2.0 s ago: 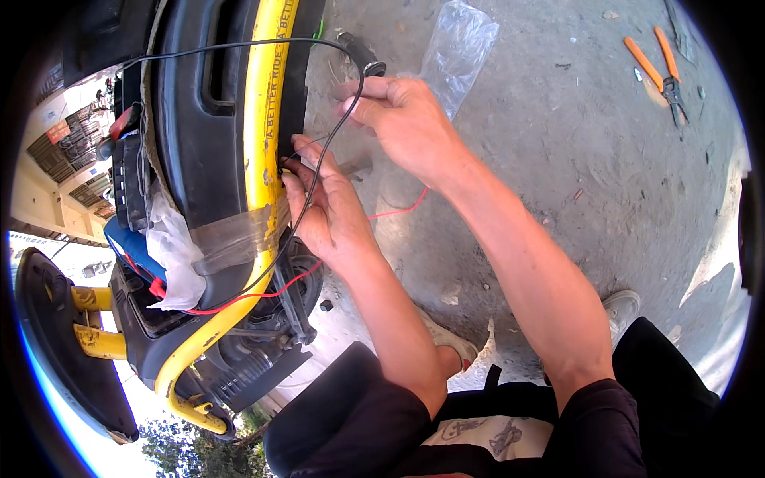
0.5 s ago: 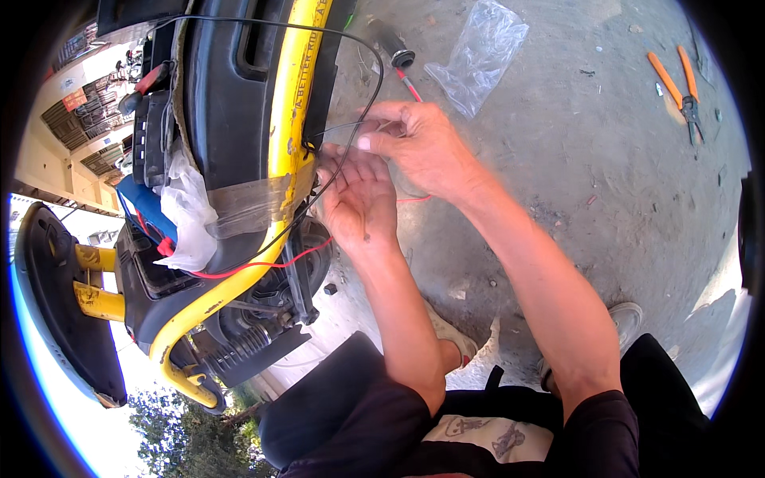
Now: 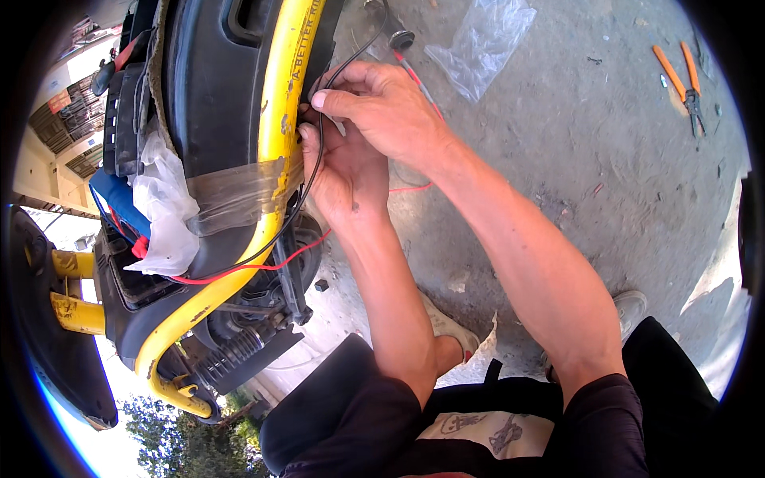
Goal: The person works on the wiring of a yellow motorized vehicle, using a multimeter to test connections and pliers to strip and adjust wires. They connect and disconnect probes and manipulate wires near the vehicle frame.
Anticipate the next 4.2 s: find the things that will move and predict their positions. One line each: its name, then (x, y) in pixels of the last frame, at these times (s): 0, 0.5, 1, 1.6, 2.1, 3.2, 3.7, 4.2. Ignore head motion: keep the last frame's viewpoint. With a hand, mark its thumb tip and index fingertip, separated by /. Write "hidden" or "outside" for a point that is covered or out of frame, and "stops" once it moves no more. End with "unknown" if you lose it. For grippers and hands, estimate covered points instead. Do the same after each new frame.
black multimeter test lead: (323, 102) (325, 86) (313, 121) (337, 94) (323, 88) (324, 53) (331, 63) (332, 66)
left hand: (303, 131)/(307, 102) (306, 120)/(325, 88) (296, 117)/(313, 89) (308, 105)/(329, 84) (294, 112)/(299, 101) (289, 112)/(294, 93) (297, 122)/(300, 96) (305, 134)/(313, 109)
right hand: (320, 98)/(320, 96) (316, 100)/(315, 98) (317, 89)/(321, 87) (332, 82)/(326, 82) (317, 71)/(310, 72) (330, 64)/(323, 53) (353, 58)/(333, 59) (340, 70)/(322, 62)

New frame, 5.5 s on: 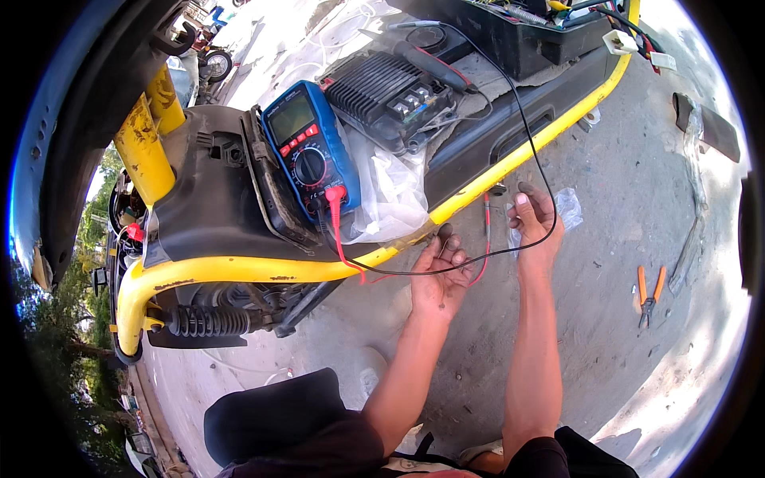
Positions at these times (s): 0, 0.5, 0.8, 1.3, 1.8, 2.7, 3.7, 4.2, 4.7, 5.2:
red and black handled pliers: (435, 66) (435, 66) (435, 66) (435, 66) (435, 66) (435, 66) (474, 3) (571, 332) (507, 310) (477, 254)
black multimeter test lead: (544, 237) (526, 182) stops
short thin tie wire: hidden hidden hidden hidden hidden hidden (570, 157) (513, 255) hidden hidden
left hand: (436, 239)/(447, 230) (480, 259)/(484, 252) (501, 264)/(507, 257) (560, 298)/(556, 288) outside outside (429, 44)/(445, 8) (521, 342)/(558, 338) (444, 204)/(450, 199) (435, 208)/(445, 202)
right hand: (521, 195)/(520, 188) (462, 91)/(483, 68) (448, 85)/(472, 63) outside unknown

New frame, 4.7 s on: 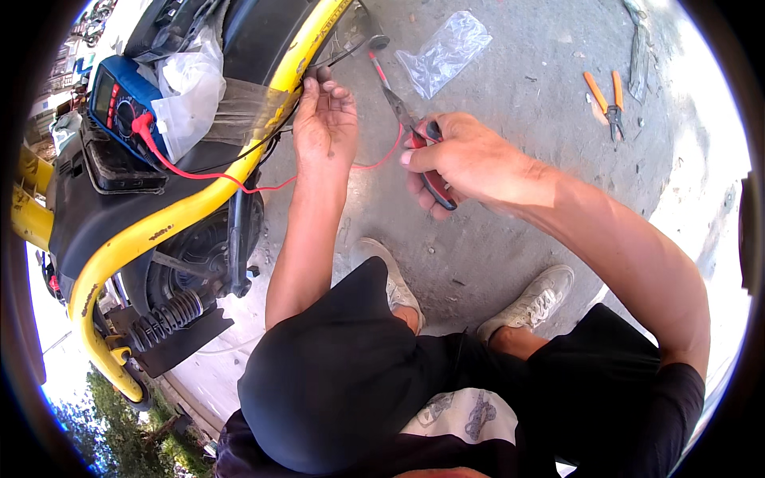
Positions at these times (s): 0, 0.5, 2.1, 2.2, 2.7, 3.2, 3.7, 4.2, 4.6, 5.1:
red and black handled pliers: (418, 149) (357, 104) (343, 98) (343, 98) (345, 96) (352, 95) (406, 114) (453, 135) stops
short thin tie wire: hidden hidden hidden hidden hidden (346, 74) (346, 74) (301, 77) (296, 90) (305, 87)
left hand: (306, 78)/(314, 70) (298, 85)/(311, 76) (328, 80)/(349, 69) (327, 82)/(348, 72) (318, 90)/(339, 84) (334, 93)/(343, 87) (319, 105)/(307, 96) (306, 102)/(295, 85) (307, 116)/(307, 105) (309, 94)/(327, 85)
right hand: (400, 160)/(410, 162) (349, 121)/(366, 135) (330, 89)/(330, 110) (329, 90)/(329, 112) (324, 92)/(320, 115) (340, 99)/(363, 118) (362, 100)/(364, 90) (330, 82)/(328, 79) (320, 89)/(318, 91) (337, 106)/(326, 96)

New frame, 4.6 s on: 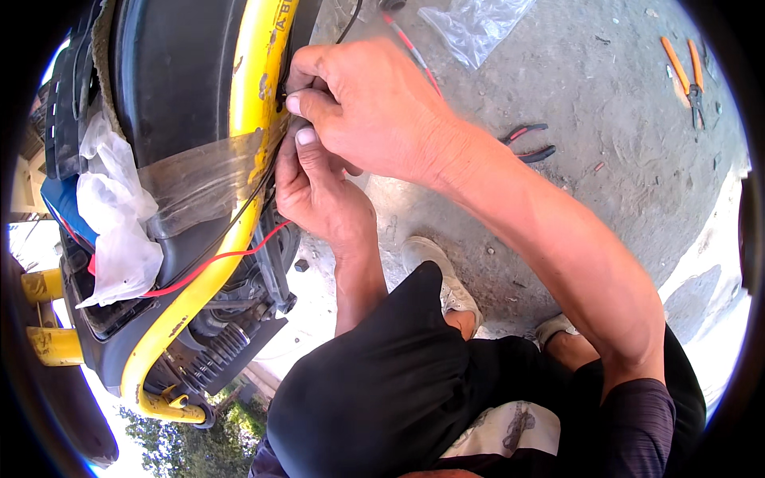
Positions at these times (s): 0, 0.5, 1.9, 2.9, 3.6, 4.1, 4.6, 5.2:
short thin tie wire: (285, 96) (296, 89) (296, 105) (289, 111) (292, 104) (296, 102) (299, 80) hidden
left hand: (304, 133)/(303, 115) (298, 103)/(320, 83) (277, 134)/(293, 123) (293, 147)/(314, 124) (280, 122)/(304, 96) (269, 113)/(287, 81) (288, 100)/(295, 70) (282, 110)/(288, 87)
right hand: (310, 96)/(310, 96) (340, 114)/(321, 103) (285, 46)/(282, 53) (305, 118)/(318, 123) (318, 118)/(324, 118) (316, 73)/(329, 68) (301, 50)/(308, 56) (321, 72)/(347, 79)

